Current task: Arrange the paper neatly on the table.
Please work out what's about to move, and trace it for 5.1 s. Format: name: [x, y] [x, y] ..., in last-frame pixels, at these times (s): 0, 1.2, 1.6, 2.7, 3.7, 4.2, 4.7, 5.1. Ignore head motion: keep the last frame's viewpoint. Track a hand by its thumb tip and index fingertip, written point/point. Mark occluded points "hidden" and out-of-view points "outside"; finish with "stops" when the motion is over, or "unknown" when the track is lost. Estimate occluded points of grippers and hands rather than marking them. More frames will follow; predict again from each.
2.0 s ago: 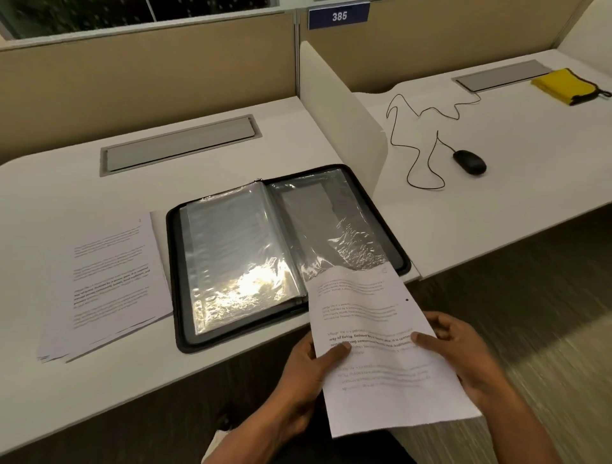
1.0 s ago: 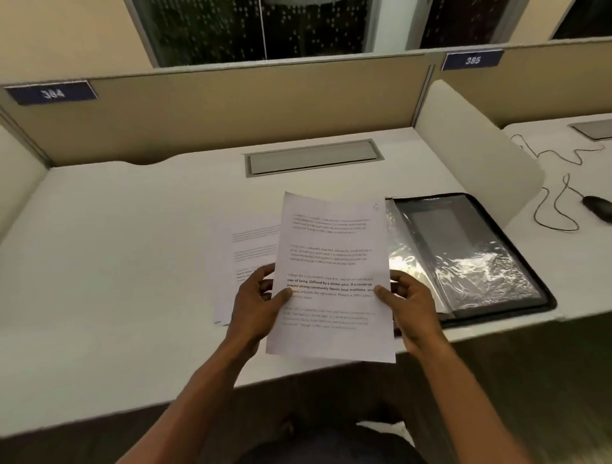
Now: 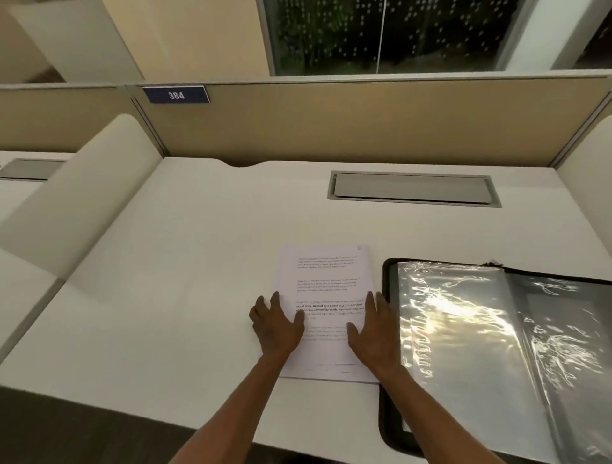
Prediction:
printed sheet marked 1: hidden hidden hidden hidden [345, 252] [370, 259] [359, 184] [290, 203]
left hand: [300, 311]/[275, 295] [301, 270]/[295, 251] [328, 258]/[328, 234] [312, 264]/[316, 252] [305, 271]/[305, 252] [307, 271]/[312, 243] [308, 249]/[309, 245] [243, 199]/[250, 198]
right hand: [348, 324]/[371, 296] [321, 326]/[344, 301] [316, 321]/[344, 299] [362, 269]/[360, 267] [359, 255]/[362, 256] [408, 219]/[409, 219] [391, 133]/[395, 135] [313, 130]/[317, 130]

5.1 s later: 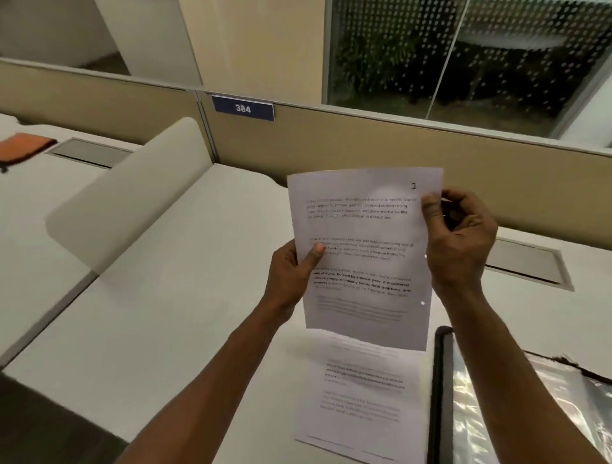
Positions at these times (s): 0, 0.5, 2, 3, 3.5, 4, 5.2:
printed sheet marked 6: [363, 387] [363, 387] [363, 387] [354, 373] [352, 378] [348, 387] [341, 383]
printed sheet marked 1: [365, 258] [236, 215] [203, 207] stops
stack of printed sheets: hidden hidden hidden hidden [389, 356] [389, 356] [389, 384]
left hand: [314, 243]/[319, 242] [210, 196]/[207, 192] [186, 203]/[182, 194] [308, 354]/[313, 333] [340, 367]/[332, 347] [364, 356]/[361, 355] [356, 357]/[364, 344]
right hand: [421, 192]/[422, 191] [273, 225]/[275, 216] [216, 220]/[226, 211] [375, 372]/[414, 371] [388, 375]/[392, 368] [369, 379]/[390, 358] [404, 373]/[412, 365]

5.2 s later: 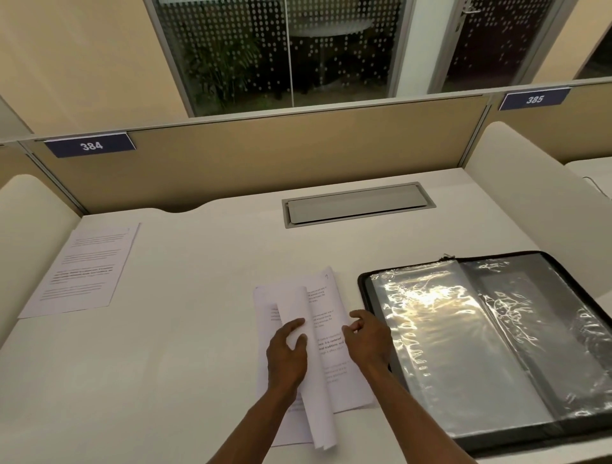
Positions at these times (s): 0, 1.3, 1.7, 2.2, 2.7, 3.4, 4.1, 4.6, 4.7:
printed sheet marked 2: hidden hidden hidden hidden hidden hidden [327, 297] [333, 340] [335, 341]
stack of printed sheets: [330, 340] [329, 343] [329, 343] [322, 350] [325, 346] [320, 348] [318, 353] [311, 355] [312, 355]
left hand: [301, 335]/[303, 320] [292, 325]/[292, 304] [292, 325]/[294, 305] [299, 320]/[288, 311] [293, 324]/[282, 299] [296, 321]/[269, 296] [295, 318]/[299, 307] [294, 317]/[293, 313] [295, 317]/[294, 314]
right hand: [345, 327]/[349, 317] [339, 327]/[347, 319] [340, 324]/[344, 325] [325, 326]/[326, 319] [341, 322]/[344, 319] [337, 328]/[350, 313] [319, 323]/[320, 317] [334, 319]/[346, 310] [333, 322]/[349, 312]

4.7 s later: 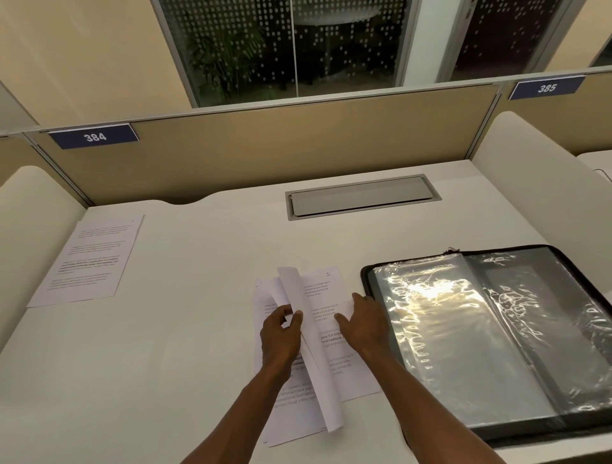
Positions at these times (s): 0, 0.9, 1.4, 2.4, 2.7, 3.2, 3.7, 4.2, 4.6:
printed sheet marked 6: [292, 362] [292, 361] [316, 351] [305, 307] stops
printed sheet marked 2: [337, 333] [353, 315] [381, 264] [186, 263] [174, 255] [169, 249] stops
left hand: [297, 309]/[296, 306] [300, 310]/[302, 307] [345, 313]/[324, 285] [135, 265]/[126, 248] [114, 258]/[105, 253] [125, 272]/[114, 261] [122, 272]/[112, 260] [120, 271]/[113, 260] [156, 289]/[147, 270]
right hand: [336, 314]/[351, 304] [388, 281]/[388, 282] [420, 243]/[420, 242] [215, 254]/[219, 245] [196, 250]/[198, 245] [166, 262]/[184, 243] [162, 270]/[178, 253] [160, 267]/[175, 249] [234, 289]/[243, 272]

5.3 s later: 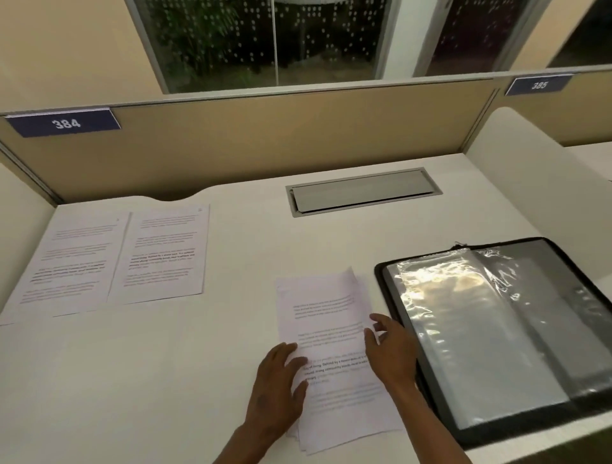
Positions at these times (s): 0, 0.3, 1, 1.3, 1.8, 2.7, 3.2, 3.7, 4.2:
printed sheet marked 6: [339, 359] [319, 373] [324, 372] [322, 371] [321, 370] [308, 374] [323, 368] [330, 341] [330, 341]
printed sheet marked 3: hidden hidden hidden [360, 305] [357, 320] [364, 327] [400, 249] [285, 209] [250, 236]
stack of printed sheets: hidden [356, 305] [358, 343] [349, 354] [347, 350] [335, 356] hidden hidden hidden
left hand: [310, 379]/[306, 359] [351, 324]/[347, 322] [342, 326]/[332, 304] [339, 321]/[326, 307] [335, 326]/[317, 309] [326, 328]/[318, 307] [384, 343]/[357, 303] [259, 260]/[230, 244] [219, 243]/[207, 230]
right hand: [365, 331]/[370, 316] [342, 348]/[342, 334] [359, 329]/[362, 318] [346, 342]/[345, 328] [357, 306]/[367, 302] [384, 290]/[385, 290] [431, 217]/[433, 217] [326, 168]/[329, 173] [276, 220]/[280, 207]

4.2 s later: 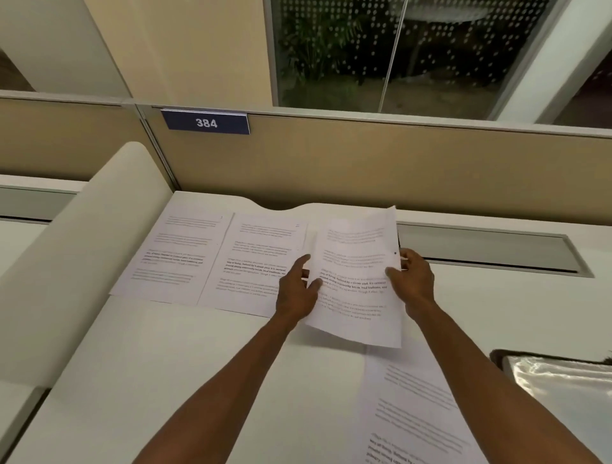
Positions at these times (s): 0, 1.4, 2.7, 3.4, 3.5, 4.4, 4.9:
printed sheet marked 6: [421, 411] [421, 411] [409, 451] [393, 446] [392, 447] [392, 439] [400, 424]
printed sheet marked 3: [356, 279] [341, 266] stops
printed sheet marked 4: hidden hidden hidden [520, 449] [524, 454] outside outside
stack of printed sheets: hidden hidden hidden outside outside [418, 445] [416, 383]
left hand: [320, 277]/[309, 257] [288, 276]/[283, 260] outside/[413, 454] outside outside outside [523, 384]/[481, 345]
right hand: [387, 266]/[393, 252] [341, 291]/[354, 277] outside outside outside outside outside

